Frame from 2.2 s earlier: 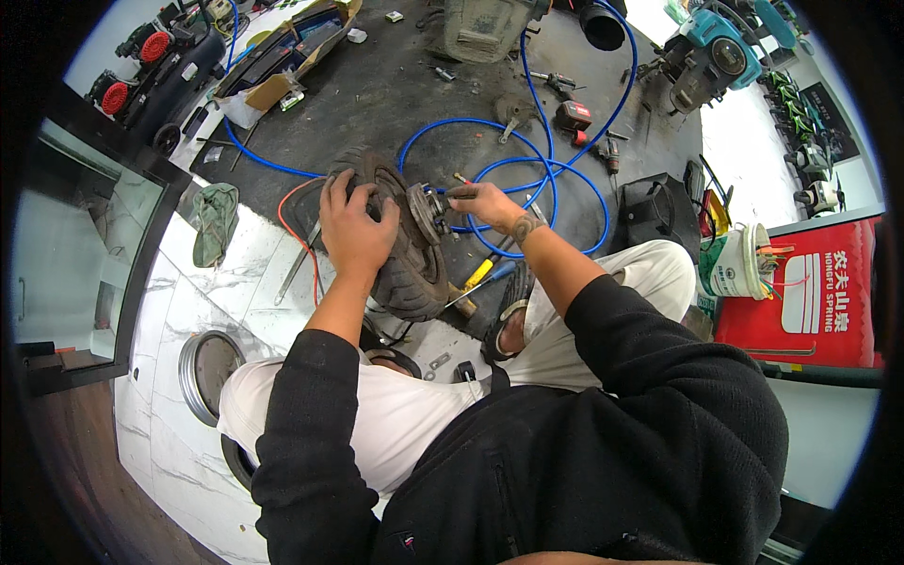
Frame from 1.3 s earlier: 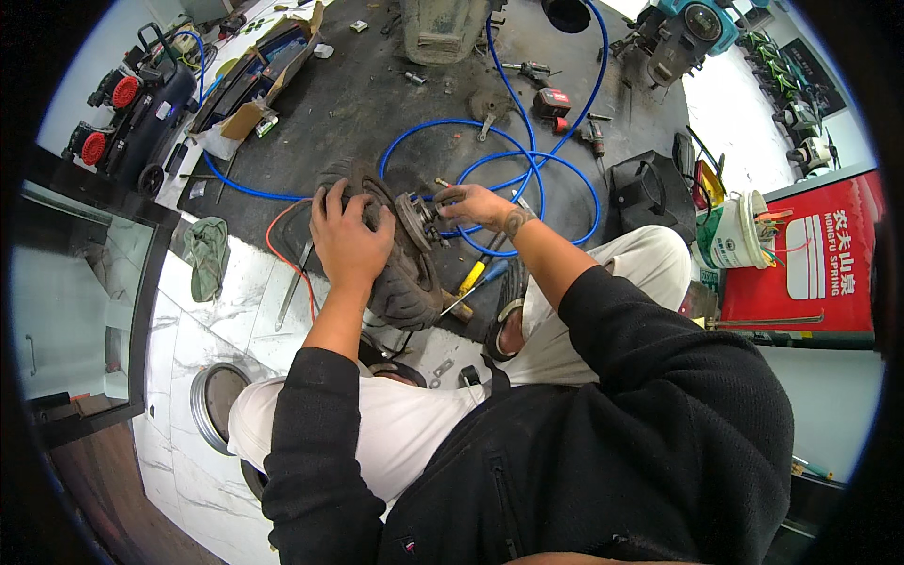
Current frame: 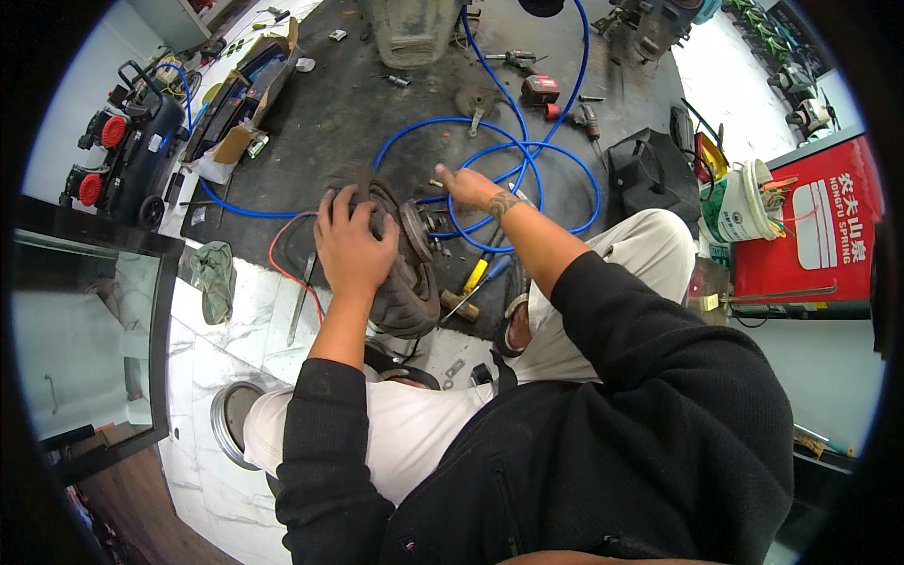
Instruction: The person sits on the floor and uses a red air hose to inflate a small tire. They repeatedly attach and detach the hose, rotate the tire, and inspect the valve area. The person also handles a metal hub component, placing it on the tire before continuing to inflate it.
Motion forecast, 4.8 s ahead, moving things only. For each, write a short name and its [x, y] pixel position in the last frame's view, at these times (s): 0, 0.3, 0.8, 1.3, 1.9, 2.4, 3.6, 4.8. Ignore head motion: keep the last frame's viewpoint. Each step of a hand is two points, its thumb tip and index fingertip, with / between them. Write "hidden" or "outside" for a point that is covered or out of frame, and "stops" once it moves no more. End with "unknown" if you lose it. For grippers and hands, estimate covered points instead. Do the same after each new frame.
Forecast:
small black tire with metal hub: [393, 260] [401, 253] [409, 242] [430, 232] [440, 228] [444, 232] [443, 229] [425, 249]
orange-red cable with white connector: [275, 267] [275, 267] [275, 255] [277, 246] [242, 220] [281, 107] [192, 95] [203, 314]
left hand: [385, 218]/[372, 208] [396, 220]/[382, 209] [322, 205]/[327, 197] [359, 227]/[377, 231] [259, 175]/[272, 172] [367, 110]/[371, 122] unknown
right hand: [433, 188]/[447, 198] [439, 211]/[439, 215] [410, 203]/[421, 176] [444, 234]/[450, 156] [443, 211]/[462, 144] [430, 188]/[460, 139] [435, 191]/[461, 141] [404, 183]/[401, 137]

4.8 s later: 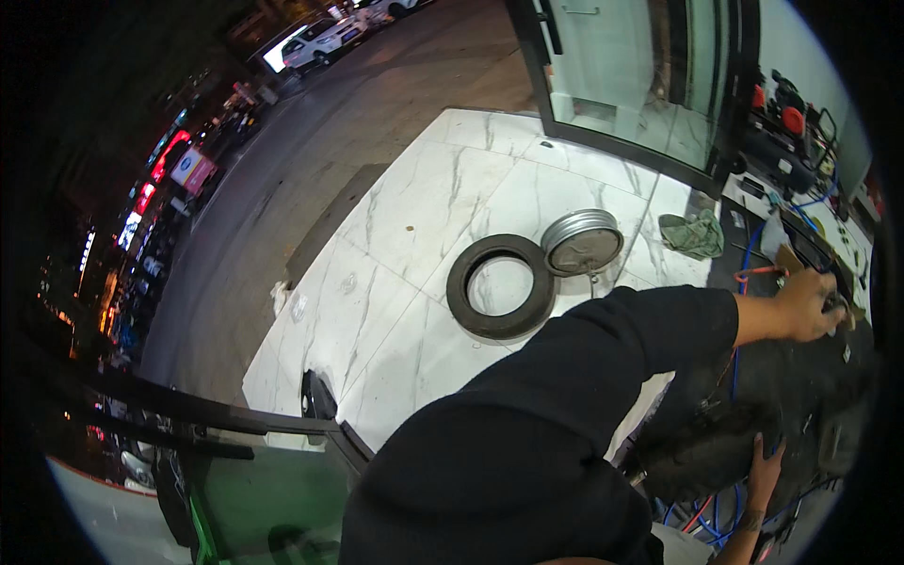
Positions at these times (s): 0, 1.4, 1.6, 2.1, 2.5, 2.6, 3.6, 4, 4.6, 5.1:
small black tire with metal hub: [706, 449] [726, 468] [722, 473] outside hidden hidden hidden hidden hidden hidden
orange-red cable with white connector: [743, 282] [764, 352] [770, 396] hidden hidden hidden hidden hidden hidden hidden
left hand: [832, 319]/[822, 304] [781, 384]/[766, 379] [803, 387]/[790, 380] unknown
right hand: [760, 439]/[784, 433] [741, 442]/[761, 454] [733, 451]/[740, 467] outside unknown

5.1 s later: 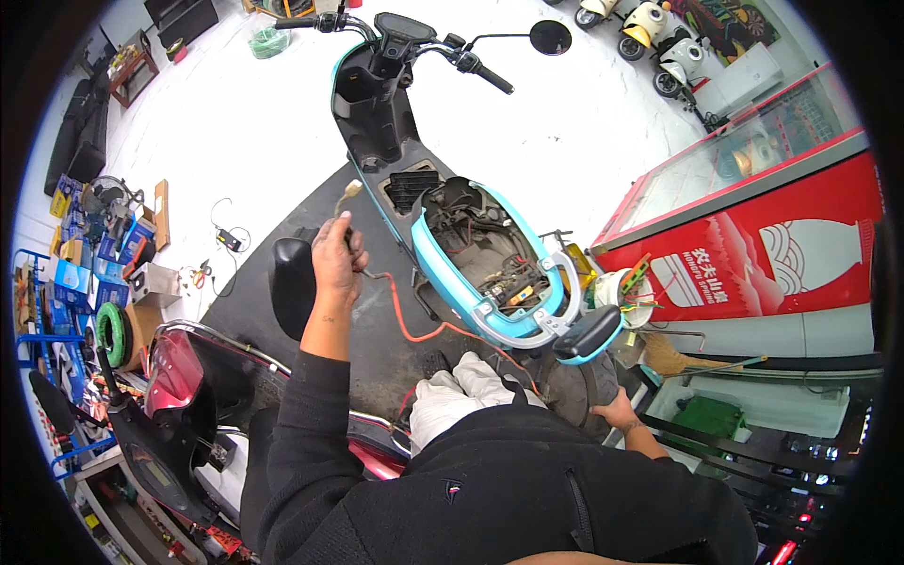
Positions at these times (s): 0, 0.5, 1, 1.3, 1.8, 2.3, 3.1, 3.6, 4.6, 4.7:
small black tire with metal hub: [576, 390] [531, 396] [484, 401] [468, 397] [467, 396] [457, 389] [449, 358] [468, 358] [488, 362] [489, 363]
orange-red cable with white connector: [415, 339] [439, 299] [440, 250] [441, 269] [429, 261] [395, 279] [402, 299] [411, 303] [430, 283] [430, 285]
left hand: [348, 212]/[347, 227] [442, 177]/[439, 188] [421, 164]/[412, 176] [423, 175]/[412, 185] [390, 177]/[378, 186] [381, 201]/[367, 200] [392, 258]/[383, 258] [390, 270]/[382, 270] [388, 242]/[378, 243] [389, 241]/[380, 242]
right hand: [593, 411]/[619, 387] [565, 428]/[583, 408] [485, 422]/[520, 416] [460, 402]/[492, 402] [459, 399]/[495, 404] [458, 379]/[478, 402] [436, 344]/[463, 350] [466, 344]/[490, 360] [504, 371]/[524, 385] [505, 371]/[525, 386]

